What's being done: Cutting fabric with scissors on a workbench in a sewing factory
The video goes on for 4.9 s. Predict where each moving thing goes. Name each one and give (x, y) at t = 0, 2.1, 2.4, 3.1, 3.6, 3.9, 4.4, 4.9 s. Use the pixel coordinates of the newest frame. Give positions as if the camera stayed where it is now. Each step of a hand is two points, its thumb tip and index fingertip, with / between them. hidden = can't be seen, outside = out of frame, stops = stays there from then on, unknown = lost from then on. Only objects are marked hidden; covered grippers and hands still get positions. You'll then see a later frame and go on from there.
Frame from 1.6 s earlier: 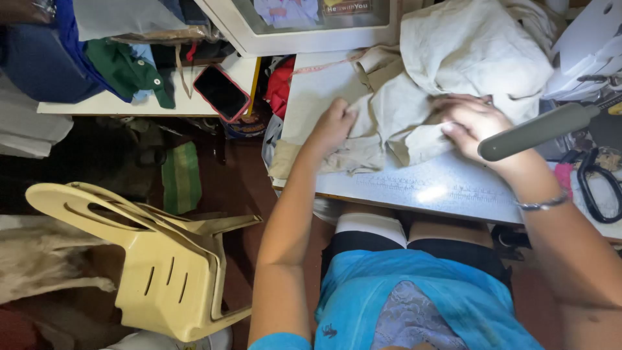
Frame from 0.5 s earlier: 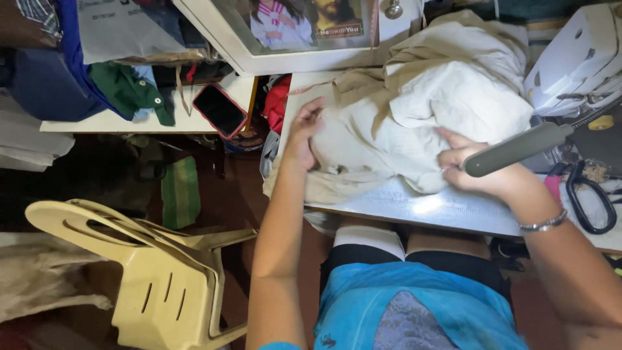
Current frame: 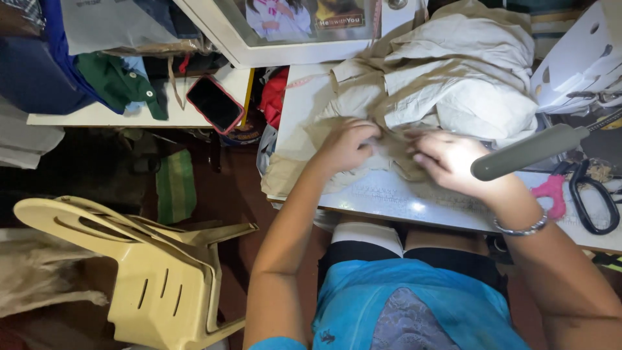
cream fabric garment: (428, 97) (428, 103) (431, 103) (431, 114) stops
scissors with pink and black handles: (571, 175) hidden (543, 269) (454, 239) (438, 231) (435, 227) (434, 226) (431, 222)
left hand: (373, 148)/(381, 135) (384, 172)/(382, 169) (381, 179)/(380, 179) (375, 188)/(378, 169) stops

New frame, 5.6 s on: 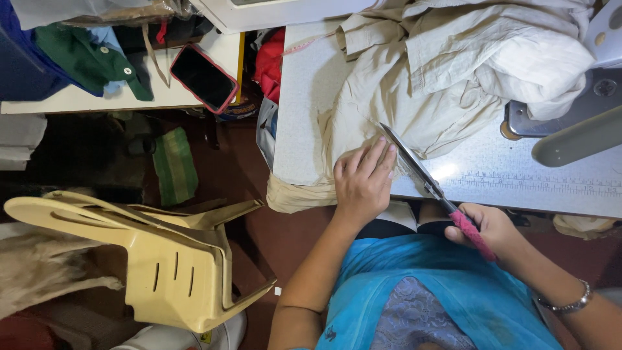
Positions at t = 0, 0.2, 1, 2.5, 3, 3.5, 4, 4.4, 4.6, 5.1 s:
cream fabric garment: (452, 76) (452, 75) (451, 76) (454, 76) (453, 84) stops
scissors with pink and black handles: (440, 197) (440, 196) (441, 189) (435, 195) (434, 198) (437, 200) (434, 205) (428, 206) stops
left hand: (388, 169)/(394, 147) (389, 171)/(395, 147) (391, 178)/(398, 156) (371, 153)/(364, 131) (373, 161)/(364, 136) (372, 164)/(364, 133) (370, 168)/(365, 138) (376, 166)/(361, 134) (378, 169)/(364, 140) (379, 170)/(367, 145)
right hand: (444, 232)/(470, 232) (445, 231)/(471, 232) (446, 223)/(473, 220) (446, 235)/(472, 228) (448, 236)/(473, 226) (449, 238)/(475, 229) (446, 246)/(469, 237) (437, 249)/(454, 240) stops

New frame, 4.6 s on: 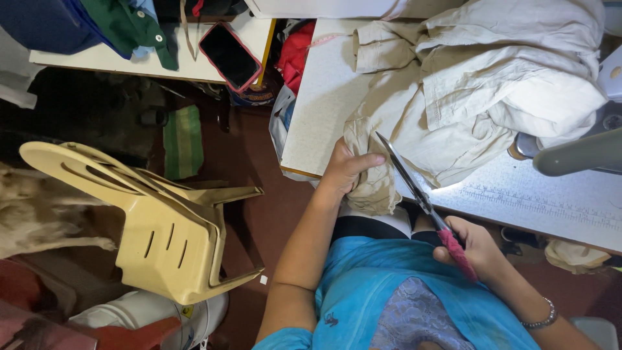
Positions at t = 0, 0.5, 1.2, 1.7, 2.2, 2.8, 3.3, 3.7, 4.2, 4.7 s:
left hand: (388, 163)/(379, 134) (389, 164)/(381, 139) (364, 141)/(365, 127) (380, 158)/(371, 127) (378, 161)/(367, 125) (383, 164)/(372, 128) (382, 165)/(369, 122) (379, 151)/(368, 120) (384, 158)/(373, 124) (386, 161)/(376, 126)
right hand: (430, 250)/(448, 246) (428, 248)/(447, 248) (433, 257)/(456, 254) (437, 261)/(459, 254) (443, 253)/(465, 247) (437, 255)/(462, 250) (435, 255)/(460, 253) (438, 257)/(461, 256) (440, 258)/(463, 253) (440, 257)/(463, 250)

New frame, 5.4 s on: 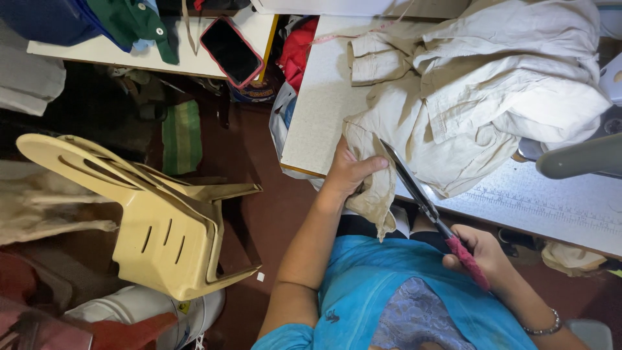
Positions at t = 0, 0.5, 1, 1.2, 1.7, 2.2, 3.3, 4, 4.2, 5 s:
left hand: (388, 162)/(379, 125) (392, 167)/(382, 126) (393, 170)/(383, 130) (394, 170)/(385, 131) (394, 172)/(382, 126) (384, 156)/(373, 120) (387, 162)/(376, 120) (389, 169)/(378, 123) (390, 170)/(380, 124) (370, 146)/(359, 130)
right hand: (439, 259)/(464, 255) (439, 258)/(461, 251) (438, 257)/(458, 250) (437, 256)/(460, 249) (432, 253)/(459, 250) (440, 257)/(463, 251) (441, 250)/(463, 247) (440, 244)/(462, 238) (441, 245)/(462, 238) (443, 248)/(467, 244)

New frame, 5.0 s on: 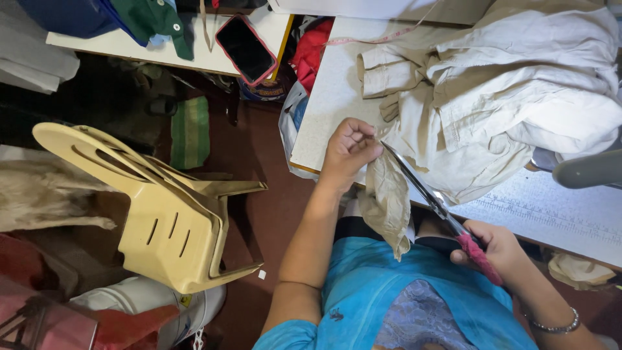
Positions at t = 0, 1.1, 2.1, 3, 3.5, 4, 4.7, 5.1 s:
cream fabric garment: (494, 103) (493, 104) (492, 105) (492, 104) (481, 110) stops
scissors with pink and black handles: (446, 216) (442, 213) (446, 218) (436, 211) (470, 216) (547, 245) (592, 235) outside
beige fabric scrap: hidden hidden hidden hidden (390, 207) (399, 231) (404, 244) (397, 249)
left hand: (381, 149)/(371, 133) (396, 162)/(383, 123) (396, 163)/(383, 123) (406, 173)/(382, 117) (379, 175)/(365, 143) (383, 225)/(386, 223) (378, 216)/(375, 208) (369, 210)/(365, 200)
right hand: (449, 255)/(473, 252) (448, 252)/(473, 247) (449, 255)/(473, 254) (435, 243)/(450, 244) (467, 262)/(489, 256) (540, 289)/(567, 297) (552, 264)/(601, 263) (571, 296)/(620, 293)

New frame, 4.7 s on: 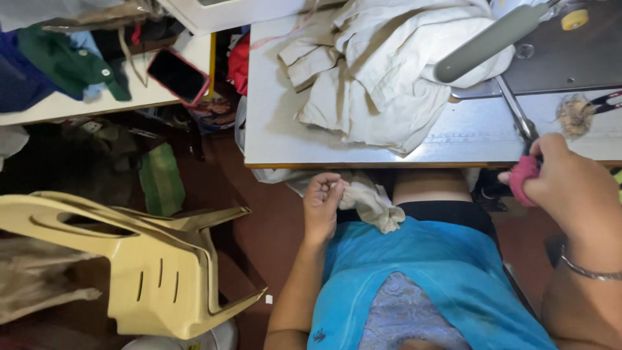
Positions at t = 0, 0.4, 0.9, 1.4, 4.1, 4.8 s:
cream fabric garment: (394, 70) (394, 70) (394, 70) (394, 70) (394, 70) (308, 122)
scissors with pink and black handles: (529, 138) (566, 163) (535, 78) (528, 100) stops
beige fabric scrap: (371, 202) (358, 203) (377, 190) (375, 173) hidden hidden
left hand: (340, 184)/(335, 177) (322, 174)/(315, 166) (338, 153)/(328, 144) (327, 133)/(314, 124) (310, 113)/(306, 114) (220, 172)/(223, 149)
right hand: (504, 175)/(543, 160) (532, 199)/(569, 181) (519, 123)/(544, 102) (421, 208)/(413, 178) unknown

